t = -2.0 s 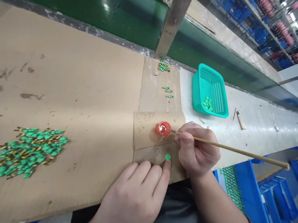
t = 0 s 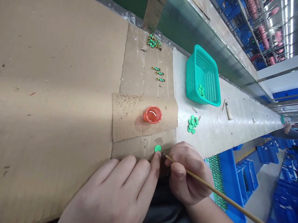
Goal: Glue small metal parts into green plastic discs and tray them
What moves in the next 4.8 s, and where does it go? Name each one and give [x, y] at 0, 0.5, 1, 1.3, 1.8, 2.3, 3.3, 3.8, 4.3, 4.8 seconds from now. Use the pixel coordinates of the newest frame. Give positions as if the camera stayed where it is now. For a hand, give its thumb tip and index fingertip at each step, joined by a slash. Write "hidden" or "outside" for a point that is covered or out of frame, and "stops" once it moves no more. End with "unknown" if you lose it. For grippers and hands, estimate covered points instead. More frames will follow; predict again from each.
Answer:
wooden glue applicator stick: [210, 188] [210, 181] [231, 164] [245, 137] [211, 125] [238, 144] [220, 182] [194, 190] [196, 169] [201, 191]
left hand: [152, 176]/[156, 159] [151, 175]/[153, 165] [149, 174]/[156, 157] [149, 170]/[154, 159] unknown
right hand: [178, 163]/[170, 162] [175, 159]/[168, 160] [192, 151]/[183, 154] [186, 125]/[182, 130] [167, 116]/[165, 124] [182, 126]/[178, 128] [178, 157]/[172, 161] [178, 155]/[169, 148] [188, 162]/[184, 154] [190, 193]/[181, 188]

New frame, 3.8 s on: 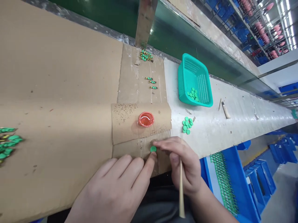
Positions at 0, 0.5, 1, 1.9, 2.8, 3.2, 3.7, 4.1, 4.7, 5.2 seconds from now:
wooden glue applicator stick: [181, 183] [188, 166] [189, 184] [195, 139] [206, 142] [203, 147] [191, 129] [188, 126] [178, 130] [187, 128]
green plastic disc: [153, 149] [153, 149] [153, 149] [153, 149] [153, 149] [156, 150] [156, 149] [163, 151] [164, 151] [166, 151]
small green and gold metal part: hidden hidden [158, 184] [161, 156] [159, 152] [162, 152] [161, 150] stops
left hand: [142, 174]/[152, 159] [146, 173]/[153, 164] [172, 193]/[163, 185] [165, 159]/[155, 158] [156, 154]/[160, 154] [159, 156]/[166, 156] [160, 153]/[165, 153] [158, 154]/[164, 153] [155, 155]/[162, 153] [156, 156]/[167, 155]
right hand: [170, 154]/[160, 148] [181, 160]/[174, 152] [177, 185]/[169, 181] [194, 147]/[194, 133] [202, 146]/[205, 146] [200, 153]/[201, 157] [186, 145]/[187, 152] [184, 145]/[183, 151] [182, 147]/[175, 152] [185, 149]/[182, 152]

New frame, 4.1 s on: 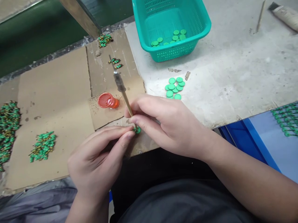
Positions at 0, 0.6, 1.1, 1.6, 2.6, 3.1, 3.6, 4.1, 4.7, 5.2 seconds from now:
wooden glue applicator stick: [123, 91] [90, 101] [128, 94] [121, 111] [196, 108] [211, 125] [285, 117] [218, 144] [173, 107] [187, 109]
green plastic disc: [137, 130] [137, 130] [137, 129] [135, 135] [131, 149] [151, 132] [190, 93] [218, 65] stops
small green and gold metal part: [136, 129] [136, 129] [136, 128] [133, 133] [126, 144] [147, 126] [224, 53] [223, 59] stops
left hand: [130, 133]/[131, 132] [128, 135]/[130, 133] [129, 136]/[133, 133] [129, 135]/[133, 133] [113, 139]/[123, 141] [141, 117]/[147, 124] [240, 51]/[224, 58] [223, 167]/[195, 177] [125, 164]/[142, 162] [159, 101]/[167, 102]
right hand: [132, 118]/[132, 125] [130, 120]/[116, 129] [135, 122]/[125, 126] [136, 129]/[125, 132] [178, 121]/[174, 127] [203, 127]/[194, 135] [294, 117]/[246, 124] [210, 138]/[217, 124] [165, 96]/[161, 106] [176, 101]/[172, 102]

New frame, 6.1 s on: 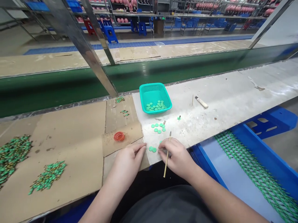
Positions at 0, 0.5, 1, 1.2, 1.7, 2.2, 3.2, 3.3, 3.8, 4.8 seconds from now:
wooden glue applicator stick: [167, 155] [163, 151] [156, 153] [152, 152] [152, 153] [168, 151] [160, 151] [156, 139] [125, 127] [127, 131]
green plastic disc: [151, 149] [144, 151] [133, 158] [131, 157] [134, 157] stops
green plastic disc: [154, 150] [153, 149] [149, 149] [146, 148] [146, 149] [146, 152] stops
left hand: [145, 147]/[148, 148] [141, 155]/[144, 152] [131, 160]/[132, 157] [129, 160]/[132, 158] [129, 159]/[132, 158] [43, 174]/[47, 173] outside [12, 137]/[18, 139] [101, 169]/[107, 165] [109, 170]/[121, 165]
right hand: [161, 150]/[159, 152] [158, 147]/[156, 150] [151, 149]/[147, 151] [148, 149]/[146, 152] [145, 150]/[144, 152] [154, 147]/[155, 148] [147, 144]/[146, 147] [142, 140]/[140, 145] [111, 132]/[119, 140] [114, 137]/[118, 143]

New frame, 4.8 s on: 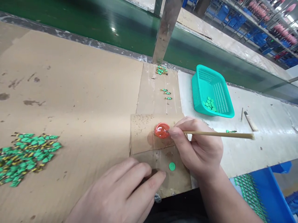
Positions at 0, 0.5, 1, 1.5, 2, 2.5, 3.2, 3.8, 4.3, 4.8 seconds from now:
wooden glue applicator stick: [212, 134] [233, 213] [221, 207] [217, 202] [245, 185] [217, 132] [238, 162] [226, 204] [223, 201] [217, 211]
left hand: [146, 180]/[162, 175] [159, 190]/[173, 176] [162, 189]/[171, 178] [156, 193]/[173, 180] [157, 188]/[172, 175] [158, 183]/[169, 176] [158, 186]/[170, 174] [153, 190]/[173, 173] unknown
right hand: [169, 128]/[176, 142] [211, 188]/[203, 188] [196, 186]/[189, 189] [193, 182]/[187, 184] [204, 166]/[202, 172] [174, 128]/[175, 139] [190, 143]/[187, 151] [200, 181]/[193, 182] [198, 180]/[190, 179] [197, 179]/[185, 168]

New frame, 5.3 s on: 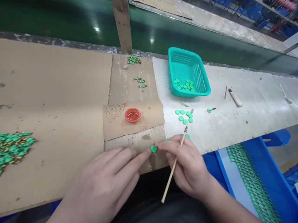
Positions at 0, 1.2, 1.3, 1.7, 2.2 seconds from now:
wooden glue applicator stick: [175, 164] [202, 142] [202, 142] [202, 142] [201, 147]
left hand: [132, 165]/[149, 155] [144, 151]/[147, 145] [144, 151]/[149, 146] [144, 152]/[153, 147] [143, 154]/[159, 152]
right hand: [172, 155]/[158, 149] [192, 151]/[190, 150] [192, 150]/[190, 149] [193, 149]/[190, 149] [196, 152]/[193, 154]

